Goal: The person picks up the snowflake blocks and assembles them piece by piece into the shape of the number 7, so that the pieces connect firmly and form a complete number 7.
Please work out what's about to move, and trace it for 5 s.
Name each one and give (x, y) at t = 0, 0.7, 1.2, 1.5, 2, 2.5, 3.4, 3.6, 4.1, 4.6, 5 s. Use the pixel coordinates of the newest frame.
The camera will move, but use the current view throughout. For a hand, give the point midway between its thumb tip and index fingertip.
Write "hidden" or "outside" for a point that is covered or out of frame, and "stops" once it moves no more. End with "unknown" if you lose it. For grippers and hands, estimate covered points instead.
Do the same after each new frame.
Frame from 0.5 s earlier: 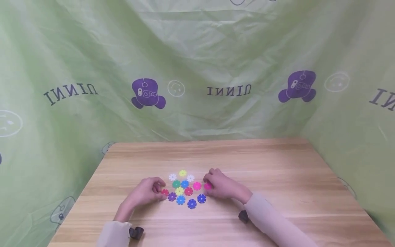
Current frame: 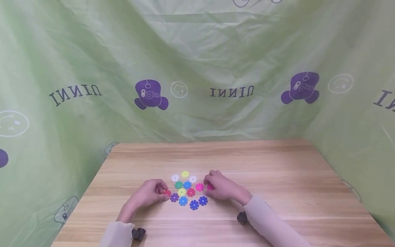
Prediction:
red snowflake block: (167, 193) (167, 193) (167, 191) (169, 189) (179, 183) (195, 185) (208, 193) (209, 193) (209, 193) stops
pink snowflake block: (210, 187) (212, 188) (214, 189) (214, 190) (216, 191) (219, 187) (216, 191) (216, 191) (214, 191) (215, 192) (215, 195)
left hand: (167, 197) (166, 198) (167, 196) (170, 195) (181, 188) (196, 188) (210, 193) (211, 192) (210, 191) (211, 193) (211, 195)
right hand: (205, 190) (212, 191) (213, 192) (216, 191) (218, 193) (222, 189) (218, 194) (218, 193) (216, 193) (217, 195) (217, 197)

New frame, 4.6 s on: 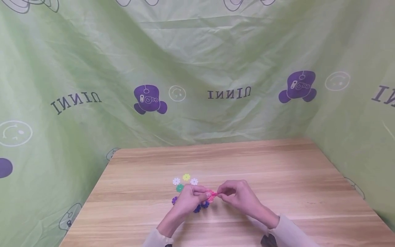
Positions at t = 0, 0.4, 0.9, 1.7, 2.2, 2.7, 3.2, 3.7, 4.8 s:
white snowflake block: (177, 181) (177, 181) (177, 181) (177, 181) (177, 179) (177, 180) (177, 180) (179, 181) (201, 196)
left hand: (212, 195) (212, 197) (203, 189) (176, 175) (176, 180) (176, 180) (176, 182) (178, 182) (200, 199)

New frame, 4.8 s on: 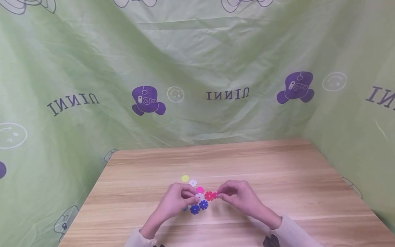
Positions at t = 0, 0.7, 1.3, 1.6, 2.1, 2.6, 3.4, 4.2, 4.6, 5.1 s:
red snowflake block: (209, 196) (209, 196) (212, 195) (213, 195) (215, 194) (216, 194) (217, 195) (218, 195) (218, 192) (216, 188)
pink snowflake block: (215, 196) (215, 196) (218, 193) (219, 194) (221, 193) (222, 194) (222, 194) (223, 195) (224, 192) (222, 188)
white snowflake block: (200, 197) (201, 198) (206, 195) (207, 195) (208, 194) (209, 194) (209, 195) (211, 195) (211, 191) (208, 188)
yellow snowflake block: (185, 178) (185, 178) (185, 178) (185, 178) hidden hidden (185, 177) (185, 176) (191, 180) (199, 186)
left hand: (199, 200) (203, 201) (207, 198) (207, 197) (198, 189) (187, 176) (186, 180) (185, 179) (188, 180) (197, 187)
right hand: (218, 197) (216, 197) (219, 195) (220, 196) (223, 195) (223, 195) (224, 196) (226, 196) (225, 194) (224, 191)

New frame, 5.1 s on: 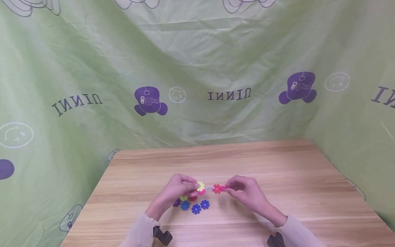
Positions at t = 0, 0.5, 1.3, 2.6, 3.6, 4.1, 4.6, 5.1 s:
green snowflake block: (181, 190) (181, 190) (181, 190) (181, 190) (181, 188) (183, 184) (197, 187) (197, 187)
left hand: (198, 187) (200, 189) (201, 190) (182, 184) (180, 191) (182, 186) (195, 189) (195, 189)

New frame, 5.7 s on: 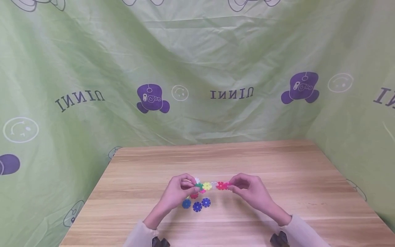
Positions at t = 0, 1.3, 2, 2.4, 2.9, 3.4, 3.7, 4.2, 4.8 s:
red snowflake block: (221, 186) (220, 187) (221, 190) (222, 189) (224, 181) (229, 172) (229, 171) (228, 172) (226, 172)
pink snowflake block: (226, 186) (226, 187) (227, 192) (227, 192) (229, 185) (233, 178) (232, 177) (231, 179) (229, 179)
white snowflake block: (214, 185) (213, 187) (215, 186) (215, 185) (220, 176) (226, 165) (227, 164) (225, 165) (223, 166)
yellow snowflake block: (207, 186) (207, 189) (208, 185) (209, 183) (214, 171) (222, 159) (224, 157) (222, 159) (220, 160)
green snowflake block: (200, 186) (200, 188) (202, 182) (203, 180) (209, 167) (219, 154) (221, 153) (219, 153) (217, 155)
left hand: (198, 189) (200, 191) (201, 185) (202, 181) (194, 178) (196, 183) stops
right hand: (229, 188) (226, 189) (228, 194) (228, 194) (231, 186) (234, 180) (235, 180) (233, 180) (231, 181)

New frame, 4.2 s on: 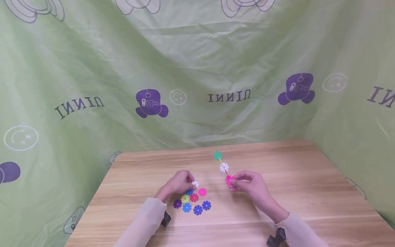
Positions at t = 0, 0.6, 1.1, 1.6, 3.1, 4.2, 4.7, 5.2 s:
red snowflake block: (227, 174) (226, 174) (223, 177) (220, 179) (221, 179) (226, 177) (223, 179) (221, 179)
pink snowflake block: (230, 180) (229, 181) (226, 183) (223, 185) (223, 185) (229, 184) (226, 185) (224, 185)
white snowflake block: (224, 167) (223, 168) (220, 171) (217, 173) (218, 173) (223, 171) (220, 173) (219, 173)
yellow snowflake block: (221, 161) (220, 162) (217, 165) (214, 167) (215, 167) (221, 166) (218, 167) (216, 168)
green snowflake block: (218, 156) (216, 157) (214, 159) (211, 161) (214, 162) (219, 161) (215, 163) (214, 164)
white snowflake block: (195, 185) (197, 183) (207, 185) (215, 189) (217, 187) (223, 186) (219, 187) (217, 187)
left hand: (194, 187) (195, 185) (205, 187) (214, 193) (217, 193) (207, 191) (204, 192) (203, 192)
right hand: (233, 182) (231, 183) (229, 185) (227, 187) (225, 189) (231, 186) (228, 187) (226, 187)

